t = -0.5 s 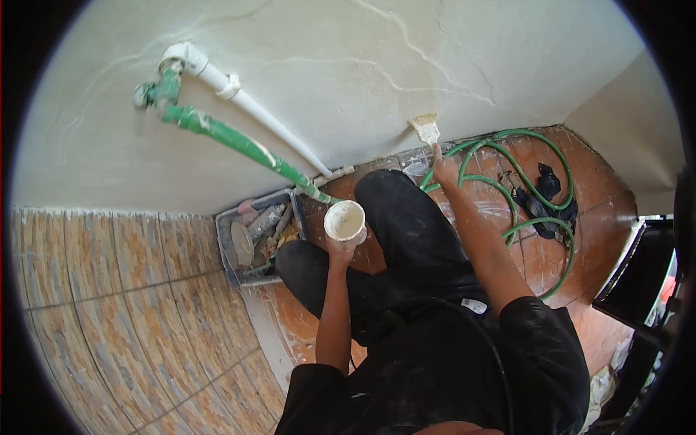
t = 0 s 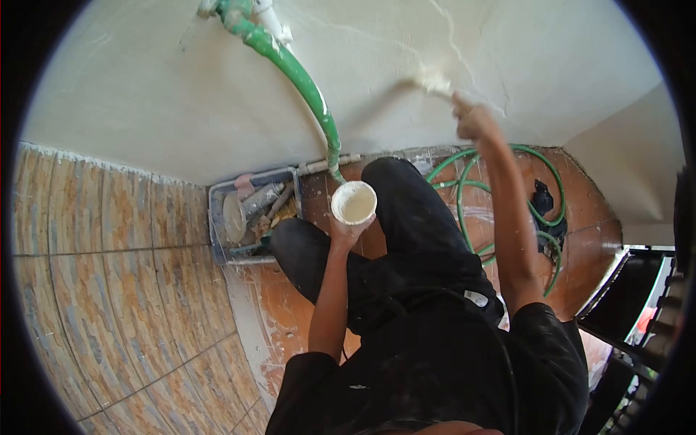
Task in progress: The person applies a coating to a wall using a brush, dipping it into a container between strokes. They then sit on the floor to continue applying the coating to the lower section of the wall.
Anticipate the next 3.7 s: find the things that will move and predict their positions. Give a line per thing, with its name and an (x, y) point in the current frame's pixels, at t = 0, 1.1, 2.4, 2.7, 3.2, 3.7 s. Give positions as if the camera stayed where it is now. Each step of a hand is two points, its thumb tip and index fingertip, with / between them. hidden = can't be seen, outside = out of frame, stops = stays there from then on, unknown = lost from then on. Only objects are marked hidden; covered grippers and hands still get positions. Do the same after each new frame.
wooden-handled paintbrush: (440, 88) (431, 71) (399, 199) (380, 208) (391, 193) (392, 198)
small white paint container: (353, 203) (345, 213) (382, 206) (390, 206) (387, 201) (379, 204)
left hand: (374, 215)/(357, 196) (367, 223)/(343, 201) (389, 213)/(364, 190) (396, 215)/(373, 191) (397, 213)/(374, 189) (389, 206)/(358, 192)
right hand: (450, 105)/(449, 103) (443, 93)/(442, 122) (429, 202)/(425, 190) (398, 199)/(402, 201) (403, 188)/(416, 180) (404, 195)/(427, 191)

